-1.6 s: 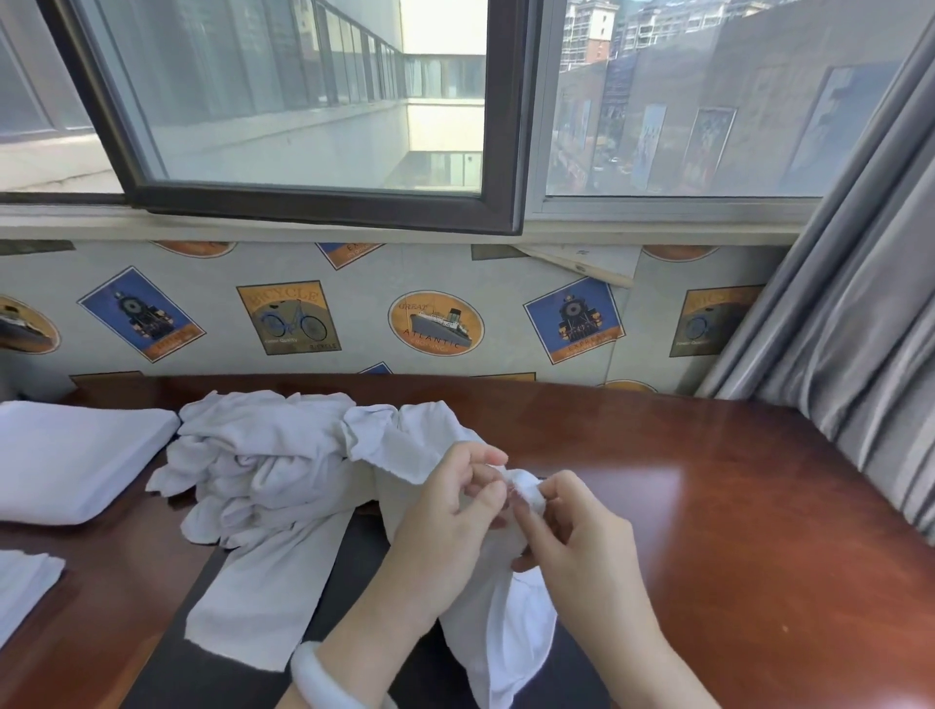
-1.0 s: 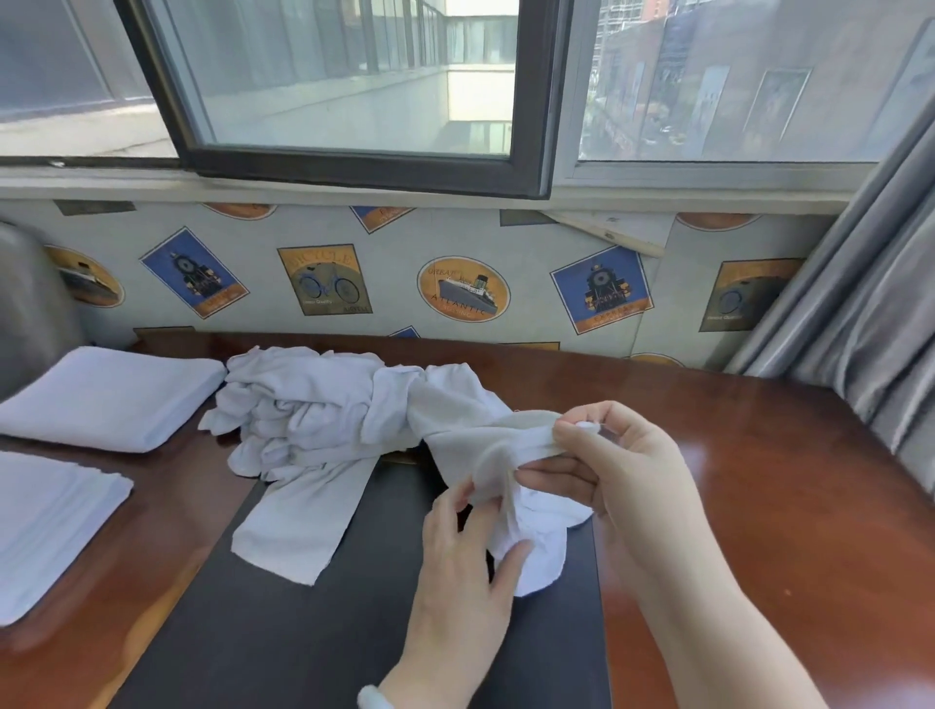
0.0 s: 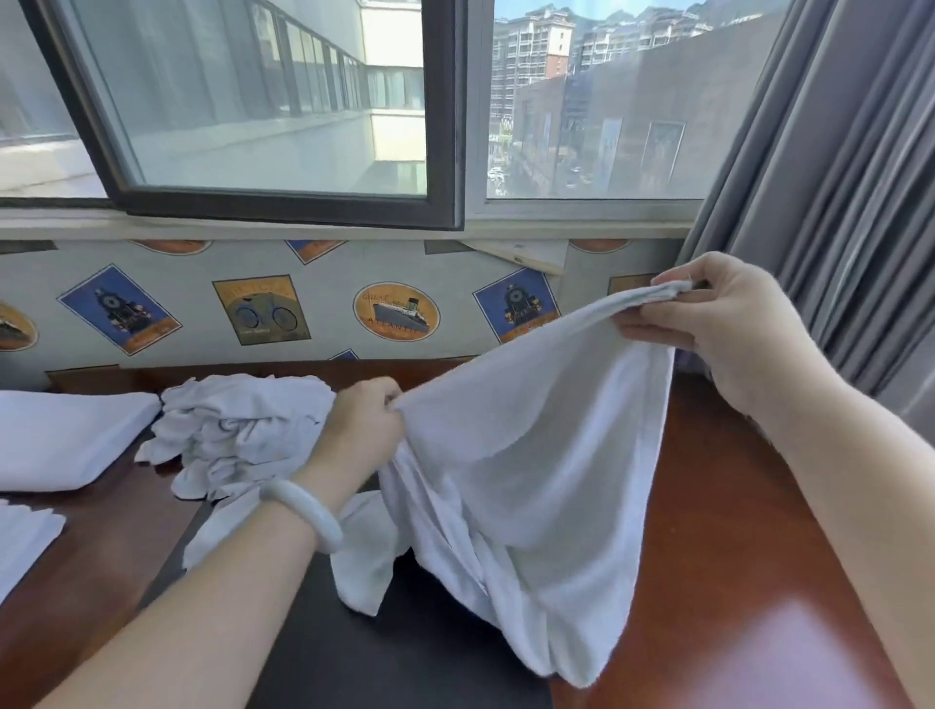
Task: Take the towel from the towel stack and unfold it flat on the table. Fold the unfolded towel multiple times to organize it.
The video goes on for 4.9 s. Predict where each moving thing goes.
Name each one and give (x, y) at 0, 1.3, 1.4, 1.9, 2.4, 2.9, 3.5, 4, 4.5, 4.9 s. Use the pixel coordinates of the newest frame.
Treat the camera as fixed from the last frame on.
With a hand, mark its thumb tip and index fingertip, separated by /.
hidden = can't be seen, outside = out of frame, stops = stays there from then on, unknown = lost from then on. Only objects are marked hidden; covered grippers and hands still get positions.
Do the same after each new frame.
white towel: (526, 475) (501, 506) (499, 512) (486, 476) (471, 351) (443, 535) (455, 588) (455, 589) (471, 605) (450, 607)
left hand: (385, 411)/(400, 416) (378, 430)/(362, 428) (383, 428)/(347, 432) (377, 340)/(371, 333) (397, 253)/(387, 234) (351, 680)/(377, 657) outside (361, 681)/(398, 696) (343, 656)/(360, 643) outside
right hand: (639, 313)/(657, 287) (659, 404)/(669, 387) (659, 404)/(677, 392) (598, 342)/(614, 334) (605, 286)/(617, 274) (574, 647)/(581, 651) outside (482, 667)/(486, 627) (494, 684)/(485, 643) (453, 683)/(452, 627)

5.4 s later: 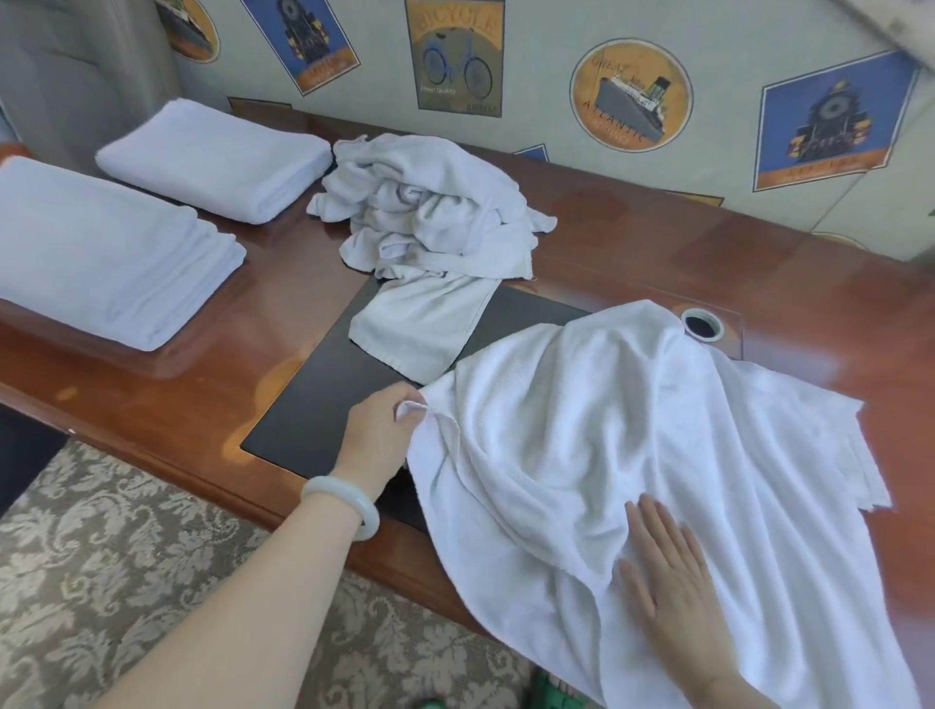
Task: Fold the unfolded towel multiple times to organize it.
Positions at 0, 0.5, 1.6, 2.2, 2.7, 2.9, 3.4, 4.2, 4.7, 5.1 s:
white towel: (643, 482) (628, 503) (617, 510) (672, 458) (692, 385) (692, 405) (667, 428) (678, 384) (652, 381) (655, 381)
left hand: (413, 411)/(425, 408) (280, 508)/(299, 505) (470, 435)/(477, 397) (631, 418)/(645, 437) (692, 313)/(685, 321) (610, 357)/(638, 354) (671, 329)/(634, 323) (691, 334)/(711, 327) (724, 370)/(722, 368) (681, 363)/(684, 363)
right hand: (624, 560)/(630, 507) (622, 557)/(634, 512) (634, 462)/(623, 417) (695, 395)/(691, 349) (829, 380)/(793, 360) (787, 429)/(762, 438) (757, 385)/(763, 376) (772, 403)/(761, 380) (804, 409)/(764, 369) (760, 383)/(759, 400)

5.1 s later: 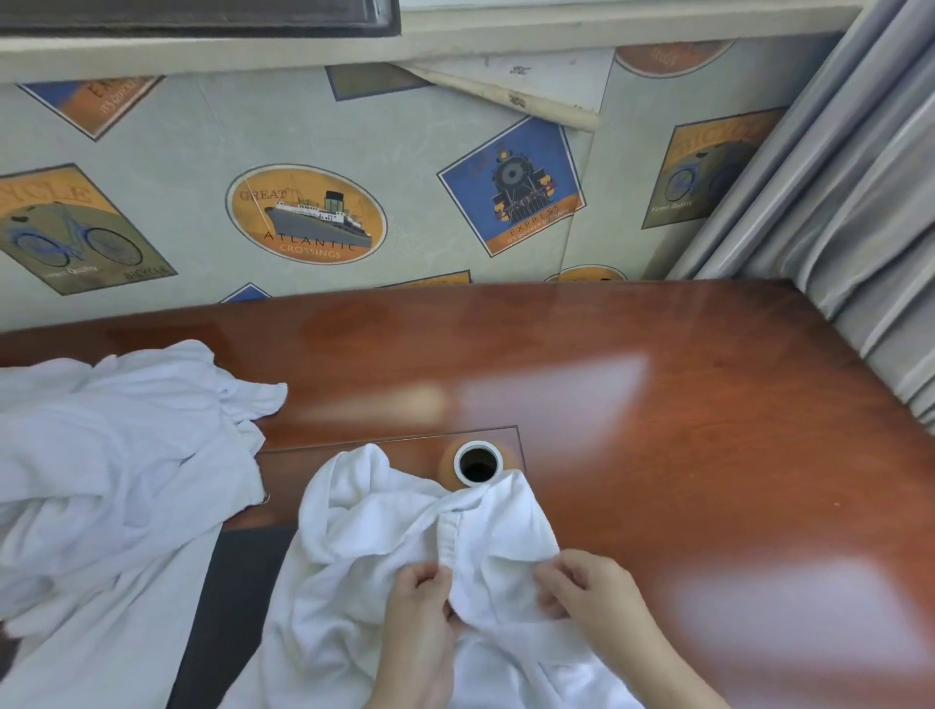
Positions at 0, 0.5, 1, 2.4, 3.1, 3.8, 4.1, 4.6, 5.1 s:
white towel: (431, 614) (479, 602) (432, 579) (567, 497) (567, 502) (609, 466) (573, 454) (595, 468) (543, 415)
left hand: (451, 575)/(455, 571) (426, 450)/(444, 458) (547, 558)/(607, 489) (487, 424)/(439, 435) (486, 455)/(491, 428) (580, 452)/(610, 438) (489, 331)/(488, 316) (567, 467)/(552, 439) (469, 276)/(429, 286)
right hand: (535, 576)/(541, 600) (597, 356)/(599, 348) (548, 516)/(546, 483) (715, 344)/(709, 333) (701, 345)/(702, 334) (703, 311)/(718, 301) (682, 319)/(679, 305) (715, 288)/(703, 279) (692, 286)/(685, 280)

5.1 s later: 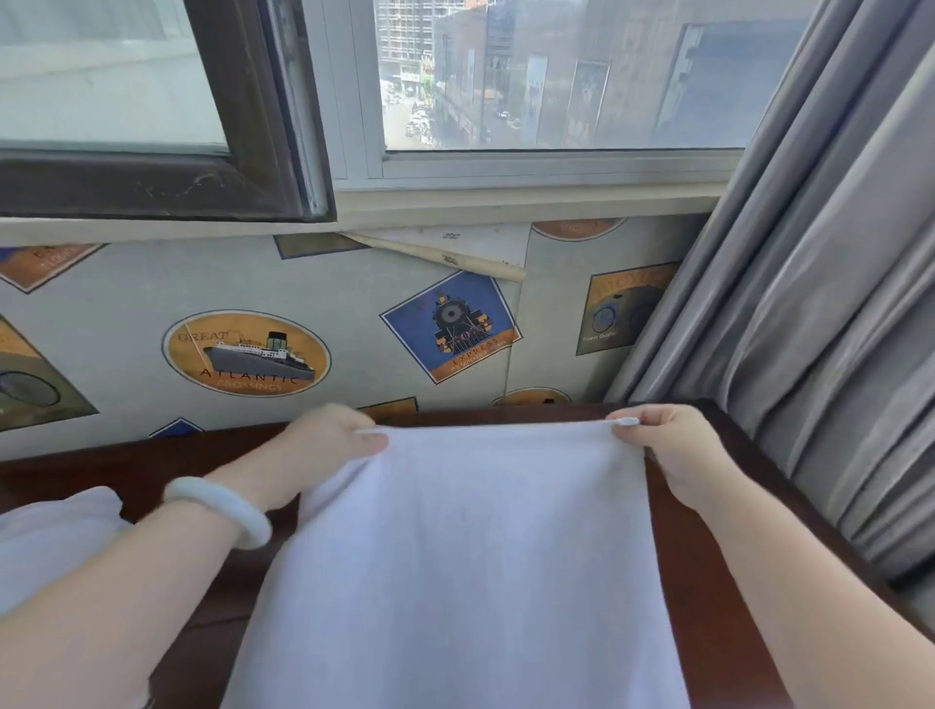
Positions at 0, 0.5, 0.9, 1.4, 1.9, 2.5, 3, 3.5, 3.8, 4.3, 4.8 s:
white towel: (475, 585) (472, 576) (461, 582) (411, 596) (400, 598) (425, 609) (426, 604) (429, 603) (436, 593) (420, 596) (411, 596)
left hand: (394, 438)/(349, 454) (389, 501)/(385, 489) (386, 511)/(376, 512) (330, 556)/(318, 556) (328, 529)/(310, 533) (356, 527)/(344, 521) (454, 507)/(451, 506) (454, 512)/(446, 510) (446, 506)/(420, 507) (439, 516)/(415, 512) (404, 528)/(376, 527)
right hand: (614, 433)/(607, 428) (577, 487)/(578, 472) (583, 490)/(582, 472) (426, 543)/(431, 514) (493, 511)/(486, 487) (550, 531)/(552, 517) (551, 492)/(548, 490) (568, 507)/(563, 503) (578, 485)/(574, 484) (577, 484)/(581, 479) (440, 542)/(434, 518)

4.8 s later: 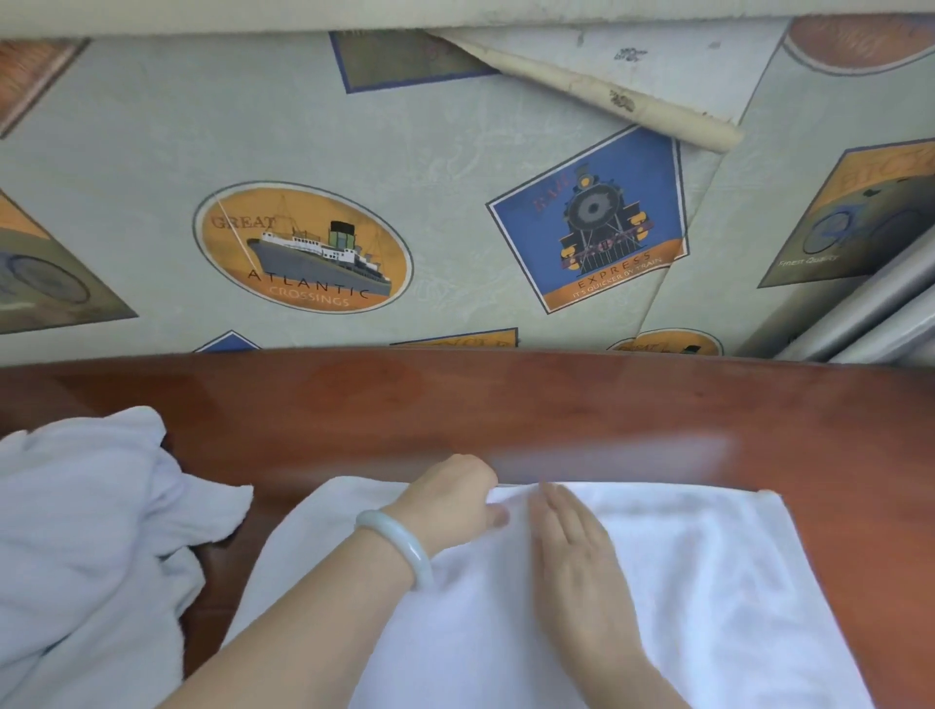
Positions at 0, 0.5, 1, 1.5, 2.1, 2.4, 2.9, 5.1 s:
white towel: (519, 614) (510, 642) (479, 660) (459, 656) outside outside outside (514, 679)
left hand: (507, 512)/(471, 509) (368, 539)/(339, 517) (267, 595)/(260, 591) (212, 579)/(203, 551) outside outside outside (208, 538)/(239, 565)
right hand: (562, 545)/(549, 503) (488, 561)/(500, 503) (491, 557)/(502, 502) (491, 551)/(506, 505) outside outside outside (548, 549)/(535, 517)

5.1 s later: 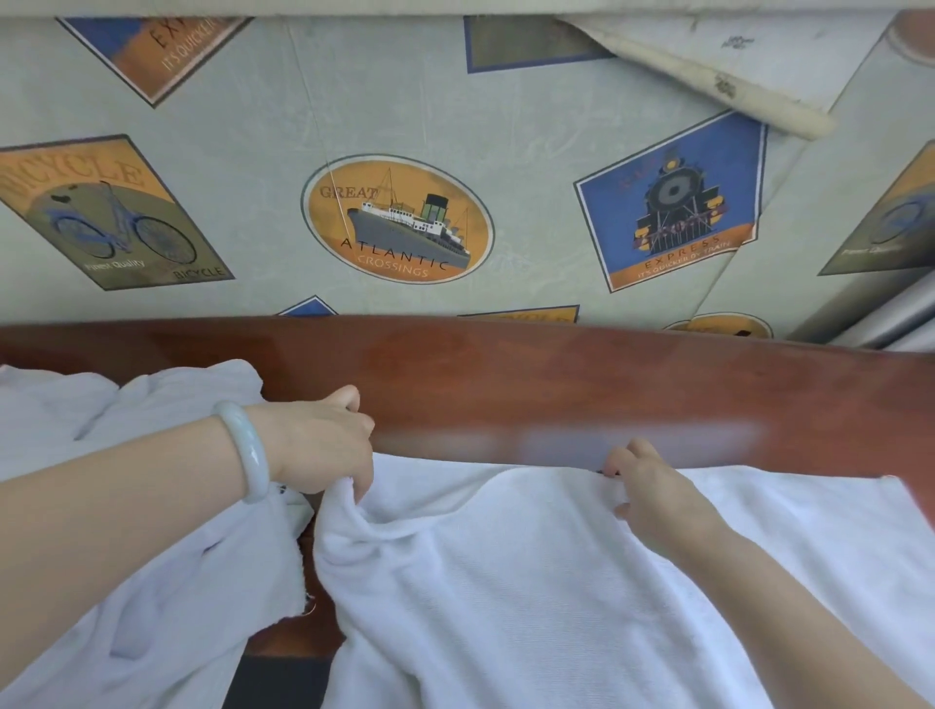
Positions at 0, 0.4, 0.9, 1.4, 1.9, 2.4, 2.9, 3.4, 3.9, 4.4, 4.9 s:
white towel: (599, 607) (549, 561) (533, 510) (527, 518) (509, 526) (503, 540) (498, 615) (494, 619) (484, 668) outside outside
left hand: (326, 473)/(350, 499) (293, 357)/(303, 359) (365, 367)/(346, 369) (397, 397)/(380, 396) (377, 370)/(356, 375) (261, 613)/(257, 593) (284, 620)/(297, 600) (250, 643)/(238, 637) (218, 681)/outside outside outside
right hand: (621, 503)/(607, 474) (659, 446)/(640, 429) (601, 426)/(598, 424) (536, 422)/(542, 426) (550, 407)/(550, 410) (445, 468)/(460, 435) (419, 638)/(428, 572) (347, 671)/(371, 589) (323, 687)/(349, 599) outside outside

